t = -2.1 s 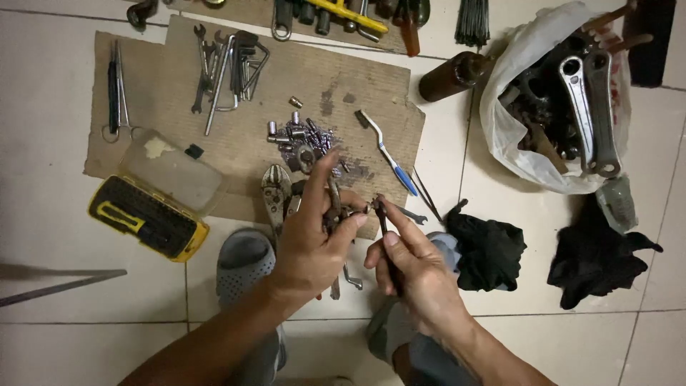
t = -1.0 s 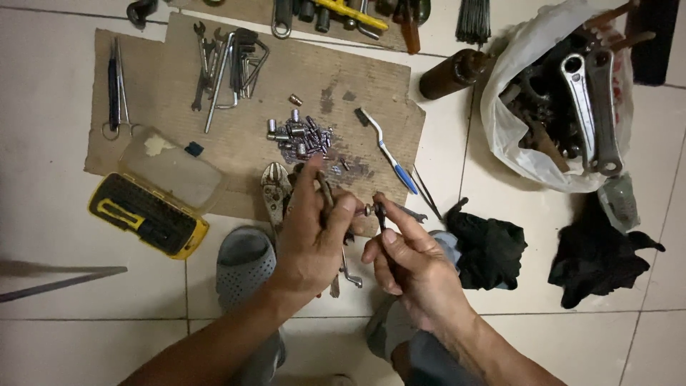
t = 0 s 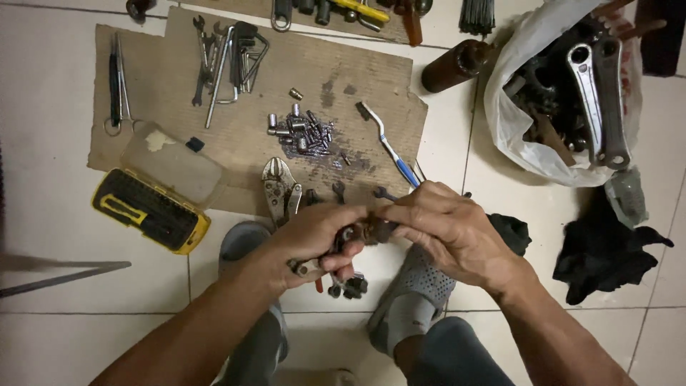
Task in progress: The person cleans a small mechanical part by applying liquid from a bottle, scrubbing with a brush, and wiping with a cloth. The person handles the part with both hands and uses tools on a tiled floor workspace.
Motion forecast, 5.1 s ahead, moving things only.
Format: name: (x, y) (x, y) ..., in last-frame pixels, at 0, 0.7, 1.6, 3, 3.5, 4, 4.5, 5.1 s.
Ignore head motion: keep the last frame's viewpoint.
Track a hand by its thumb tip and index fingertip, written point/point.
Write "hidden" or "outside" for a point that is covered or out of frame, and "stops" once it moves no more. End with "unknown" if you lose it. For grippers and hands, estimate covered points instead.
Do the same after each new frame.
metal bicycle brake caliper: (339, 242) (336, 253) (343, 230) (344, 205) (344, 203) (340, 231) (333, 227) (332, 209)
small dark open-end wrench: (394, 227) (400, 240) (409, 219) (408, 219) (415, 207) (415, 217) (418, 211) (413, 194)
left hand: (363, 208)/(376, 220) (362, 207)/(375, 207) (363, 197)/(372, 195) (354, 202)/(347, 164) (357, 208)/(345, 158) (349, 199)/(356, 192) (350, 191)/(357, 193) (346, 183)/(340, 159)
right hand: (395, 232)/(378, 218) (414, 237)/(400, 227) (394, 221)/(394, 220) (390, 218)/(387, 211) (394, 212)/(387, 237) (376, 228)/(378, 212) (381, 212)/(378, 203) (372, 201)/(373, 194)

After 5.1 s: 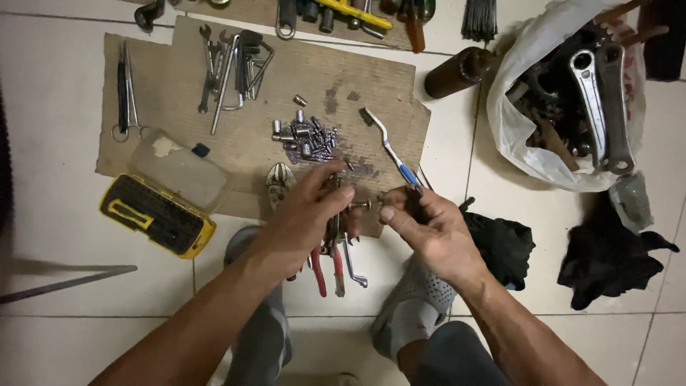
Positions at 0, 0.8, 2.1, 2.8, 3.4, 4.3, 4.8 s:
metal bicycle brake caliper: (336, 214) (333, 212) (320, 208) (309, 199) (299, 181) (324, 188) (334, 194)
small dark open-end wrench: (416, 202) (416, 195) (378, 206) (382, 221) stops
brown squeeze bottle with nozzle: (456, 73) (456, 73) (456, 73) (456, 73) (460, 90) (463, 210) (462, 216)
small metal nut: (381, 203) hidden hidden (358, 201) (358, 201) hidden hidden
left hand: (350, 189)/(343, 165) (356, 188)/(345, 166) (352, 202)/(336, 171) (335, 193)/(321, 162) (328, 186)/(299, 147) (346, 195)/(317, 140) (357, 197)/(328, 144)
right hand: (376, 208)/(376, 200) (382, 200)/(380, 195) (384, 231)/(376, 205) (445, 92)/(492, 71) (434, 109)/(475, 80) (465, 211)/(447, 186) (462, 227)/(442, 192)

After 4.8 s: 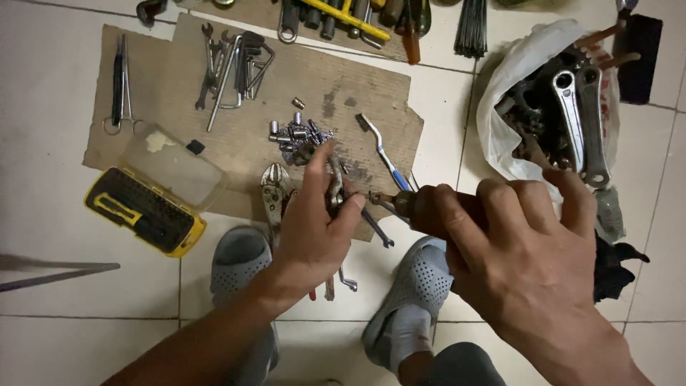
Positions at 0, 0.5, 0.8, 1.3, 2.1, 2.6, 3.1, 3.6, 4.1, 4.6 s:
metal bicycle brake caliper: (334, 191) (336, 192) (337, 192) (338, 194) (329, 190) (330, 201) (333, 194) (329, 194) (323, 186) (322, 182)
brown squeeze bottle with nozzle: (459, 214) (456, 216) (455, 217) (453, 218) (453, 188) (443, 151) (456, 143) (462, 148) (457, 197) (469, 212)
left hand: (358, 195)/(330, 143) (359, 199)/(334, 147) (358, 198)/(336, 147) (360, 201)/(337, 150) (350, 199)/(325, 152) (352, 206)/(333, 158) (357, 199)/(339, 151) (352, 202)/(335, 155) (348, 188)/(329, 148) (347, 180)/(323, 141)
right hand: (459, 224)/(442, 190) (453, 226)/(444, 189) (460, 224)/(441, 189) (457, 218)/(440, 190) (444, 206)/(464, 170) (431, 165)/(456, 144) (445, 154)/(474, 137) (450, 158)/(483, 138) (464, 199)/(463, 178) (483, 225)/(478, 191)

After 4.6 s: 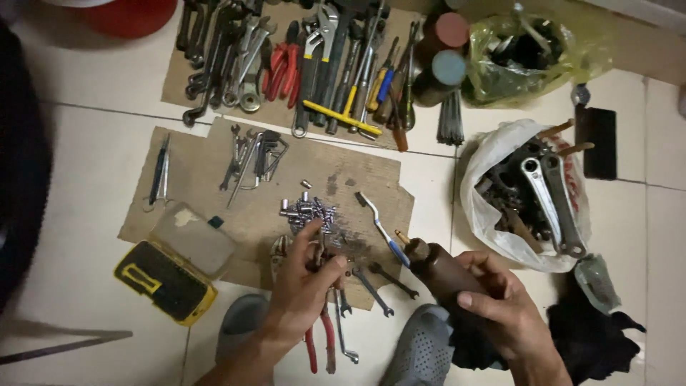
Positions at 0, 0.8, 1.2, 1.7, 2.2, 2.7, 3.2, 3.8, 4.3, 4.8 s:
brown squeeze bottle with nozzle: (450, 283) (473, 273) (457, 294) (407, 306) (392, 303) (391, 304) (393, 306) (389, 308) (422, 282) (417, 257)
right hand: (462, 297)/(456, 264) (487, 287)/(514, 246) (460, 312)/(527, 264) (412, 326)/(472, 283) (405, 319)/(459, 283) (408, 321)/(456, 282) (408, 319)/(459, 285) (407, 321)/(460, 287) (466, 289)/(470, 271) (409, 276)/(422, 243)

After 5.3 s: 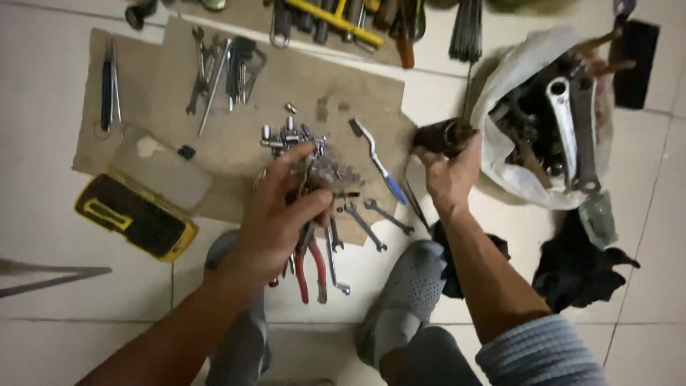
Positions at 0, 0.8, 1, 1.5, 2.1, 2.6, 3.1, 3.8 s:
metal bicycle brake caliper: (307, 193) (302, 196) (303, 193) (317, 198) (324, 201) (326, 203) (330, 206) (333, 209)
small metal nut: (340, 209) (356, 212) (361, 213) (372, 215) (373, 213) (367, 211) (371, 212) hidden
left hand: (326, 193)/(315, 148) (325, 195)/(312, 149) (321, 195)/(312, 148) (336, 205)/(330, 153) (347, 208)/(334, 155) (349, 212)/(337, 156) (355, 214)/(343, 160) (357, 221)/(346, 166)
right hand: (422, 149)/(447, 133) (350, 217)/(347, 208) (354, 221)/(344, 217) (382, 225)/(381, 208) (380, 223)/(379, 208) (395, 212)/(376, 193) (389, 224)/(380, 200) (398, 209)/(374, 258)

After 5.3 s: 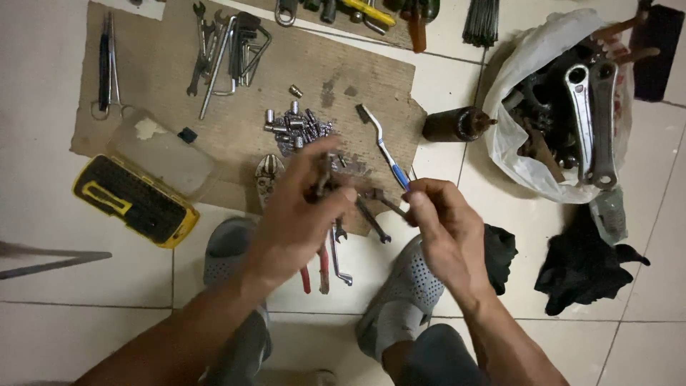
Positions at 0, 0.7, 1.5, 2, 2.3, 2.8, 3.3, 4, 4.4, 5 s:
metal bicycle brake caliper: (324, 183) (313, 191) (324, 200) (327, 204) (329, 205) (330, 205) (320, 187) (313, 180) (305, 162) (303, 158)
small dark open-end wrench: (372, 221) (374, 209) (390, 209) (387, 209) (388, 210) (386, 209) (391, 230) (375, 218) (385, 231) (366, 216)
left hand: (352, 190)/(343, 145) (333, 178)/(326, 144) (342, 183)/(340, 155) (347, 184)/(346, 157) (349, 187)/(350, 159) (349, 187)/(348, 160) (347, 186)/(328, 140) (340, 187)/(328, 132) (338, 173)/(322, 113) (334, 170)/(328, 115)
right hand: (414, 194)/(407, 191) (369, 230)/(370, 220) (386, 217)/(380, 187) (383, 218)/(376, 195) (381, 216)/(372, 198) (381, 219)/(372, 199) (402, 299)/(379, 279) (381, 201)/(369, 232) (401, 298)/(388, 274) (370, 217)/(350, 219)

